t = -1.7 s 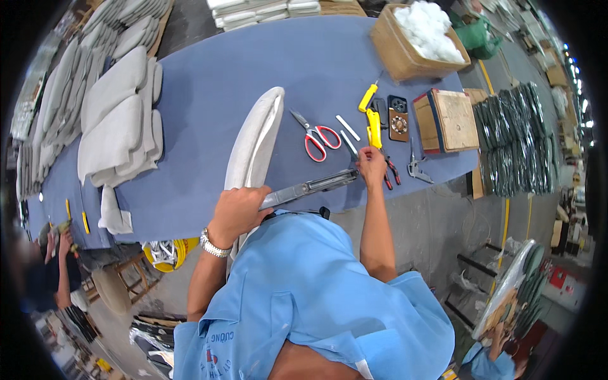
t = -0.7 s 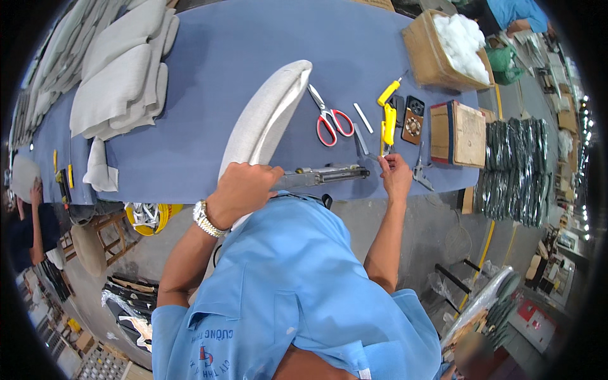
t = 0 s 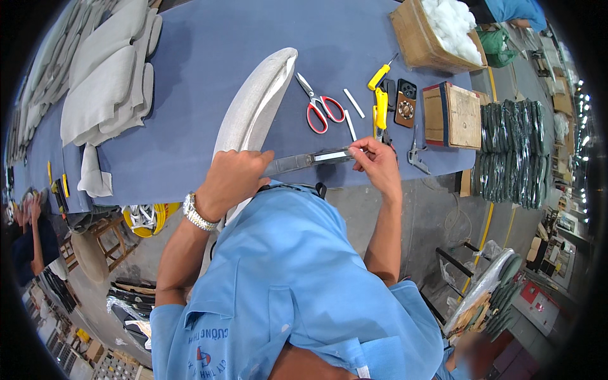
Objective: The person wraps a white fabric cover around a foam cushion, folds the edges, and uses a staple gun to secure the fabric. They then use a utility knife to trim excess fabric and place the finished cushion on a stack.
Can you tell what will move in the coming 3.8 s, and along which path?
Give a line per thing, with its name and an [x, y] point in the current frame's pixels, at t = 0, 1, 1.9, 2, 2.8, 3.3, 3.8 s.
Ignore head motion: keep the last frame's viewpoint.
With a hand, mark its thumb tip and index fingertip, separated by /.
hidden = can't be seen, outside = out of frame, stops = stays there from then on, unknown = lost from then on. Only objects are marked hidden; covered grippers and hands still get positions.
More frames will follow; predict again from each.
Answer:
light grey fabric-covered cushion: [247, 123] [230, 143] [228, 169] [227, 152] [243, 135] [242, 140] [244, 140]
silver pneumatic staple gun: [304, 161] [355, 125] [353, 102] [315, 138] [232, 200] [241, 210] [249, 212]
left hand: [265, 185]/[269, 158] [298, 176]/[302, 140] [253, 113]/[237, 70] [209, 137]/[199, 108] [219, 194]/[206, 155] [210, 194]/[205, 159] [227, 197]/[209, 159]
right hand: [352, 150]/[354, 148] [412, 109]/[386, 94] [321, 128]/[331, 95] [305, 162]/[314, 132] [223, 213]/[225, 192] [233, 221]/[238, 206] [237, 218]/[242, 202]

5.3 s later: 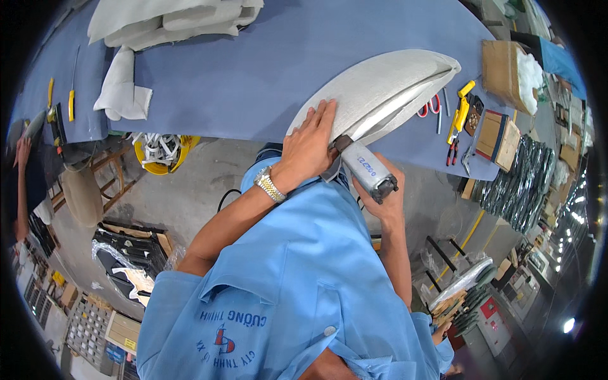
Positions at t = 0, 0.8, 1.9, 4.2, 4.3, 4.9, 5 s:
light grey fabric-covered cushion: [371, 98] [373, 95] [367, 95] [395, 47] [401, 38] [338, 48] [359, 50]
silver pneumatic staple gun: [366, 171] [362, 169] [346, 169] [426, 152] stops
left hand: [328, 150]/[330, 100] [317, 151]/[321, 107] [314, 159]/[312, 113] [469, 331]/[491, 312] [490, 353]/[515, 351] [504, 292]/[537, 274] [503, 292]/[539, 272]
right hand: [354, 174]/[360, 162] [345, 176]/[354, 161] [341, 185]/[346, 164] [418, 76]/[413, 47] [423, 82]/[413, 36] [329, 117]/[307, 115] [334, 117]/[312, 113]

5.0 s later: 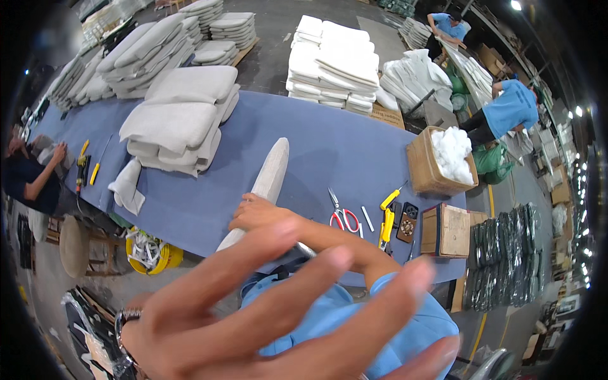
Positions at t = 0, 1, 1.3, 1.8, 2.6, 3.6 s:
light grey fabric-covered cushion: [267, 185] [263, 206] [258, 194] [272, 195] [275, 177] [272, 182]
yellow and black utility knife: [388, 226] [388, 226] [388, 226] [387, 216] [370, 136] [312, 139]
left hand: [361, 344]/[399, 296] [258, 230]/[251, 190] [256, 211]/[239, 184] [269, 181]/[258, 168] [271, 137]/[280, 124] [275, 138]/[271, 142]
right hand: [248, 237]/[233, 233] [320, 225]/[323, 213] [382, 221]/[387, 218] [380, 224]/[393, 220] [359, 150]/[359, 146] [294, 142]/[298, 134]

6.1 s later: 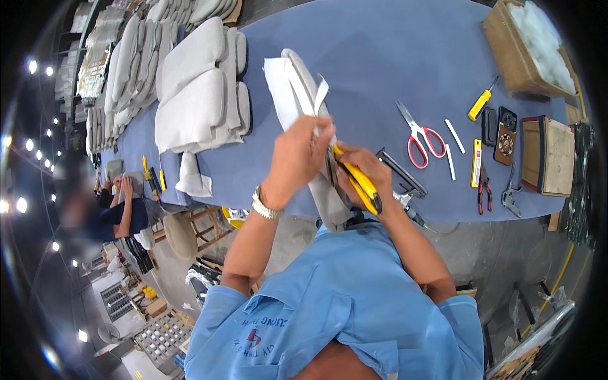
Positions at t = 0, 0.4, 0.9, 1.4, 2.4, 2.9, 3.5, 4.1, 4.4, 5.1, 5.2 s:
light grey fabric-covered cushion: [306, 119] [308, 143] [309, 140] [312, 140] [320, 147] [324, 150] [323, 149] [315, 142] [317, 135] [304, 146] [304, 146]
yellow and black utility knife: [357, 180] [353, 177] [332, 186] [313, 192] [330, 217] [337, 253] [335, 263] [441, 163] [426, 148] [430, 159] [430, 159]
thin strip of grey fabric: [321, 95] [315, 100] [315, 100] [318, 98] [319, 97] [321, 104] [318, 134] [317, 142] [313, 139] [220, 220] hidden
left hand: [322, 117]/[319, 111] [323, 207]/[325, 196] [310, 226]/[308, 218] [315, 113]/[297, 112] [310, 103]/[311, 117] [317, 101]/[314, 117] [312, 96]/[311, 112] [288, 104]/[294, 113] [269, 113]/[278, 119] [214, 222]/[216, 225] [210, 220]/[210, 224]
right hand: [340, 172]/[341, 162] [336, 163]/[337, 152] [321, 167]/[322, 156] [309, 168]/[309, 158] [326, 193]/[328, 188] [333, 234]/[332, 229] [330, 245]/[329, 240] [435, 171]/[450, 162] [427, 147]/[439, 137] [384, 166]/[386, 155] [382, 168]/[384, 156]

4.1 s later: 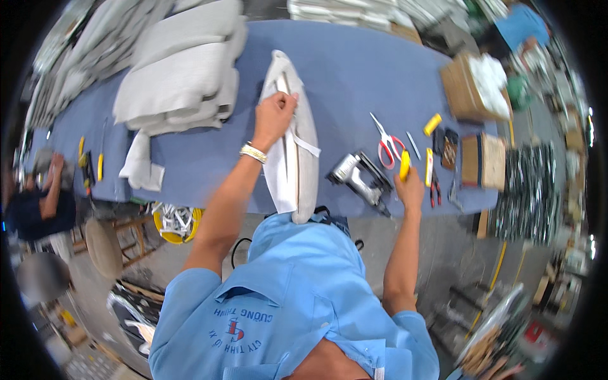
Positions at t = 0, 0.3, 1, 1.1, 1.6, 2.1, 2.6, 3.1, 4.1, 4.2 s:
light grey fabric-covered cushion: [293, 142] [290, 139] [274, 149] [274, 149] [274, 145] [307, 126] [309, 92] [296, 117] [332, 90] [336, 87]
yellow and black utility knife: [405, 165] [392, 154] [395, 165] stops
thin strip of grey fabric: [300, 141] [290, 141] [160, 229] hidden hidden hidden hidden hidden hidden hidden
left hand: [295, 95]/[291, 106] [263, 103]/[266, 112] [155, 229]/[156, 233] [149, 228]/[147, 233] [253, 147]/[248, 156] [276, 130]/[280, 142] [257, 128]/[249, 125] [251, 78]/[247, 57] [341, 74]/[328, 46] [343, 71]/[332, 42]
right hand: [396, 175]/[407, 168] [389, 156]/[397, 149] [356, 169]/[356, 160] [353, 171]/[354, 161] [297, 168]/[308, 158] [321, 161]/[335, 144] [383, 91]/[372, 76] [355, 64]/[351, 65] outside/[339, 11] outside/[343, 10]

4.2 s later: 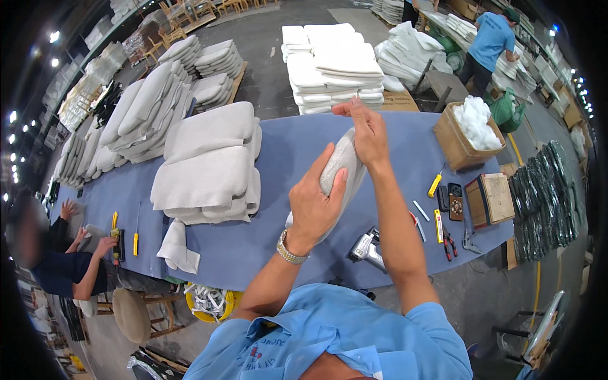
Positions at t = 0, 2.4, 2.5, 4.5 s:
light grey fabric-covered cushion: [339, 180] [303, 239] [303, 241] [347, 171]
left hand: [341, 170]/[330, 146] [272, 285]/[255, 271] [274, 284]/[257, 269] [348, 194]/[326, 158]
right hand: [356, 97]/[335, 111] [350, 162]/[341, 172] [348, 168]/[341, 177] [374, 128]/[361, 135]

